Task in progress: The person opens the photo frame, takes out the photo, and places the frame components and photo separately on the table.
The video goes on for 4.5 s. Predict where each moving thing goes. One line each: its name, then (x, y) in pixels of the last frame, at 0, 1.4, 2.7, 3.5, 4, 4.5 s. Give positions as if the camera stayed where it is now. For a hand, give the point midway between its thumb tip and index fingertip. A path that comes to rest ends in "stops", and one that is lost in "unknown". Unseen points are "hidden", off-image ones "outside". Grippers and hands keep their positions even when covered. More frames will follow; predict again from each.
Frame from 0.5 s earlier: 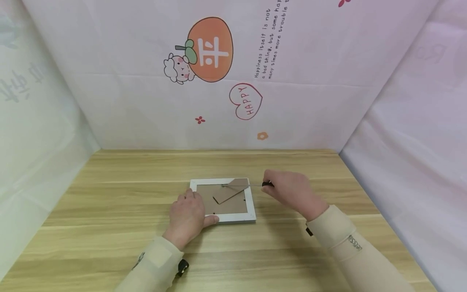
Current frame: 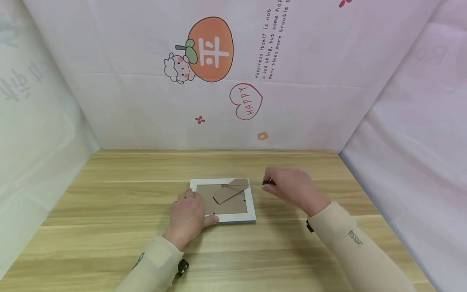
black-handled screwdriver: (261, 184) (257, 192) (260, 184) (255, 196) (252, 197) (255, 182)
right hand: (270, 188) (269, 195) (269, 188) (268, 200) (269, 199) (264, 187)

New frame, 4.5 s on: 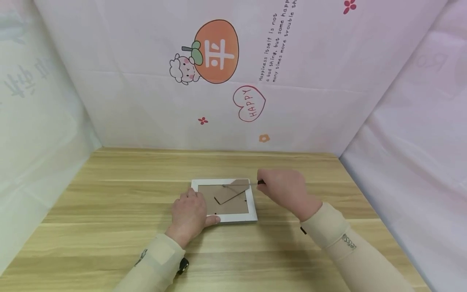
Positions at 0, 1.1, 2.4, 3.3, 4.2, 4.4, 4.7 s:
black-handled screwdriver: (258, 183) (256, 171) (261, 186) (260, 176) (256, 168) (256, 168) (258, 171)
right hand: (267, 189) (264, 173) (270, 189) (268, 179) (266, 166) (266, 166) (268, 172)

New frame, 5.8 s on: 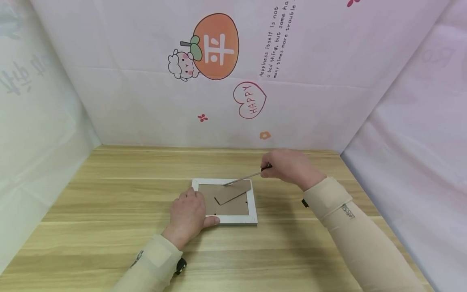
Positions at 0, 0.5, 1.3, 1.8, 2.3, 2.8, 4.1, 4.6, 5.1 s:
black-handled screwdriver: (259, 173) (259, 169) (261, 169) (266, 170) (267, 175) (268, 179) (268, 185) stops
left hand: (212, 216) (212, 216) (212, 215) (212, 216) (213, 219) (211, 221) (207, 208) (207, 212) (205, 220)
right hand: (269, 176) (268, 171) (270, 170) (275, 172) (274, 176) (275, 183) (277, 189) stops

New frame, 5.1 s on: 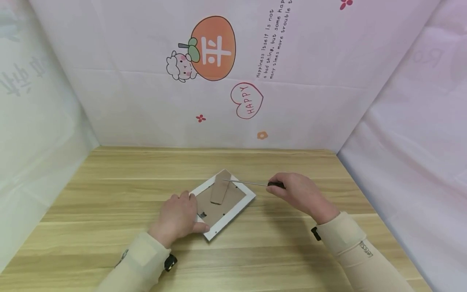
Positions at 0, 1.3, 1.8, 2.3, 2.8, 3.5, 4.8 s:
black-handled screwdriver: (266, 185) (267, 185) (268, 186) (267, 187) (266, 188) (261, 189) (257, 195)
left hand: (204, 218) (207, 233) (211, 231) (217, 219) (217, 218) (217, 215) (214, 216)
right hand: (273, 188) (275, 189) (275, 190) (274, 191) (273, 191) (268, 191) (262, 198)

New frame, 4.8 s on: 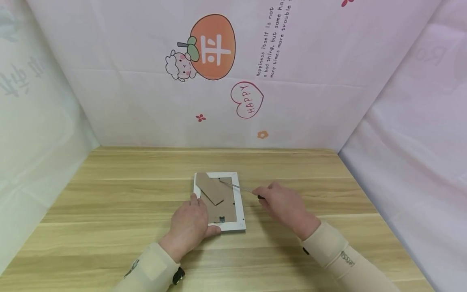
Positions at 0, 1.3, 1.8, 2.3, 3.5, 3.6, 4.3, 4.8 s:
black-handled screwdriver: (257, 195) (257, 178) (257, 190) (256, 186) (255, 179) (255, 181) (256, 182) (256, 176)
right hand: (262, 198) (264, 181) (264, 194) (263, 189) (261, 182) (262, 184) (263, 184) (264, 179)

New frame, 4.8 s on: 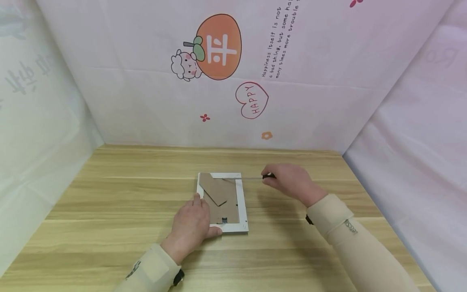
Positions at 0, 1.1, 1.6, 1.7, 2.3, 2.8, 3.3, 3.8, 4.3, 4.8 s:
black-handled screwdriver: (260, 178) (262, 180) (263, 180) (263, 180) (263, 175) (263, 172) (264, 175) (263, 177) (260, 169) (257, 164)
right hand: (268, 180) (272, 184) (274, 185) (274, 184) (274, 179) (274, 174) (274, 179) (274, 180) (271, 173) (269, 167)

